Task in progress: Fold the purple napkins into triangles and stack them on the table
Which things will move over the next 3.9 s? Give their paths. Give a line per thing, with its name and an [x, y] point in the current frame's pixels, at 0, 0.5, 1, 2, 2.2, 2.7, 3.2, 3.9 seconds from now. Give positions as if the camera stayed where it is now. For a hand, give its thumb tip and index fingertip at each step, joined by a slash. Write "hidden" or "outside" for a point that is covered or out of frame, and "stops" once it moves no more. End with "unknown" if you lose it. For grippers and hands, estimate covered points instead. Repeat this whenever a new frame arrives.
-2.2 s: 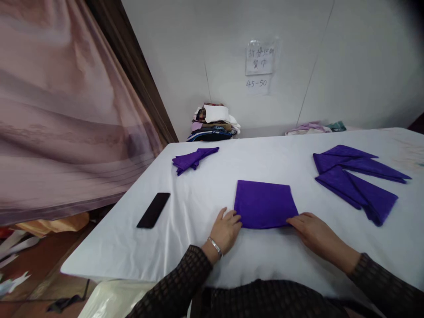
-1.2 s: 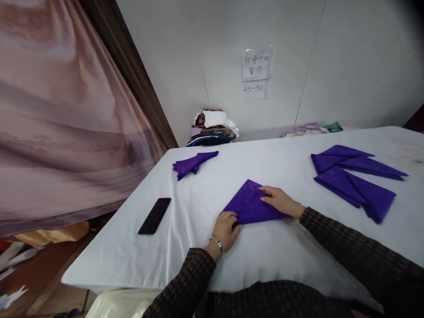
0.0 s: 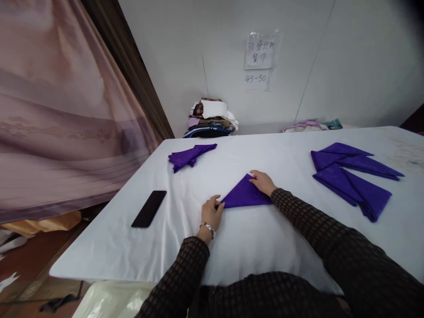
left hand: [222, 203]/[221, 197] [222, 203]/[222, 196] [221, 202]/[221, 201] [246, 196]/[243, 183] [248, 195]/[242, 182] [248, 195]/[242, 182] [250, 195]/[243, 183] [253, 197]/[246, 184]
right hand: [251, 180]/[249, 173] [252, 179]/[250, 173] [252, 178]/[252, 176] [253, 209]/[249, 189] [279, 204]/[274, 186] [265, 211]/[261, 190] [267, 206]/[265, 184] [254, 208]/[252, 188]

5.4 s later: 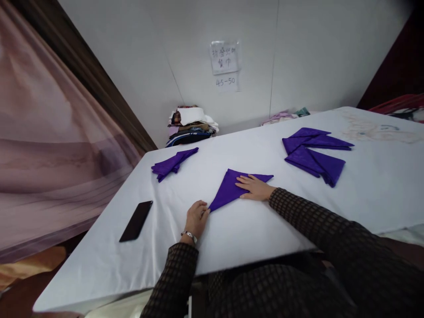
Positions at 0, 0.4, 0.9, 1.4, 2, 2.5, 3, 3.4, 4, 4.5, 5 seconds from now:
purple cloth napkin: [235, 187] [235, 187] [235, 187] [233, 189] [232, 190] [239, 197] stops
left hand: [208, 209]/[210, 212] [208, 211]/[209, 214] [232, 208]/[230, 195] [231, 209]/[228, 195] [214, 209]/[224, 202] [235, 221]/[232, 221] [228, 195]/[232, 197] [230, 199]/[229, 192] [228, 200]/[226, 191] [223, 204]/[218, 195] [220, 204]/[219, 198]
right hand: [241, 198]/[235, 184] [241, 199]/[235, 185] [242, 200]/[235, 185] [231, 191]/[228, 178] [230, 194]/[226, 180] [237, 226]/[232, 227] [245, 201]/[242, 201] [248, 188]/[247, 186] [250, 183]/[248, 177] [250, 181]/[248, 174] [250, 179]/[247, 172]

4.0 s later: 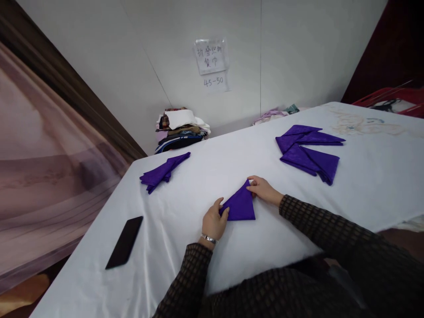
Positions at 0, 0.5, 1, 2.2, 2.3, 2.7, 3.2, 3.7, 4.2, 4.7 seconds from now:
left hand: [226, 209]/[223, 199] [220, 213]/[215, 204] [217, 214]/[216, 206] [216, 213]/[216, 207] [216, 213]/[215, 208] [215, 212]/[214, 211] [214, 213]/[212, 212] [213, 218]/[214, 213] [210, 222]/[212, 212] [209, 225]/[213, 212]

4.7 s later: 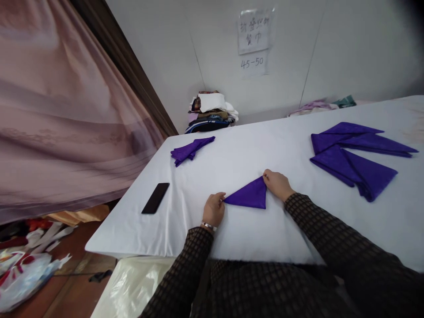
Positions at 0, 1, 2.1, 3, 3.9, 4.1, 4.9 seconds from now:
purple cloth napkin: [251, 195] [253, 193] [252, 195] [245, 181] stops
left hand: [219, 204]/[225, 194] [257, 211]/[253, 192] [253, 208]/[252, 191] [237, 182]/[240, 179] [238, 181]/[236, 175] [259, 195]/[255, 180] [256, 195]/[254, 180]
right hand: [264, 176]/[264, 178] [270, 173]/[268, 176] [254, 189]/[249, 179] [259, 186]/[253, 184] [262, 185]/[269, 184] [264, 186]/[271, 184] [251, 201]/[249, 180]

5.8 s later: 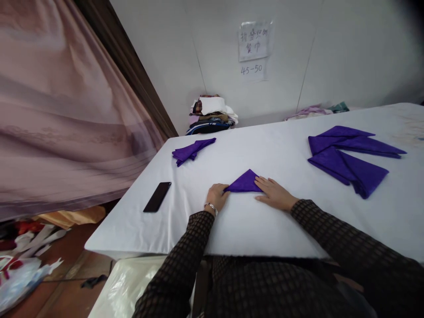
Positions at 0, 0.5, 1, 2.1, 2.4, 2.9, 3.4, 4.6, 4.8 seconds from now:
left hand: [227, 192]/[229, 187] [228, 190]/[230, 187] [226, 190]/[230, 187] [224, 191]/[228, 188] [224, 191]/[229, 190] [245, 185]/[245, 178] [250, 186]/[247, 174] stops

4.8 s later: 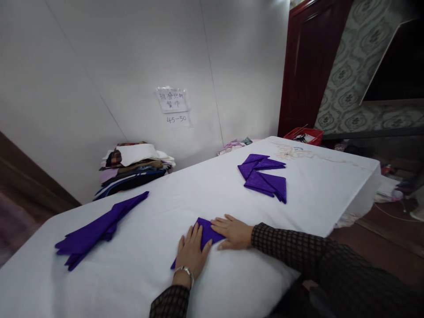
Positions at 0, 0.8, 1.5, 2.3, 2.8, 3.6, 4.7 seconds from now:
purple cloth napkin: [205, 232] [206, 235] [208, 234] [215, 231] [220, 246] [213, 248] [221, 250]
left hand: [209, 240]/[202, 225] [213, 241]/[205, 226] [205, 234]/[200, 231] [206, 242]/[212, 237] [207, 260]/[208, 250] [187, 247]/[189, 247] [210, 239]/[209, 245]
right hand: [218, 251]/[209, 226] [216, 256]/[209, 231] [228, 250]/[218, 232] [224, 218]/[219, 222] [234, 231]/[224, 233] [229, 236]/[221, 227] [228, 234]/[221, 226]

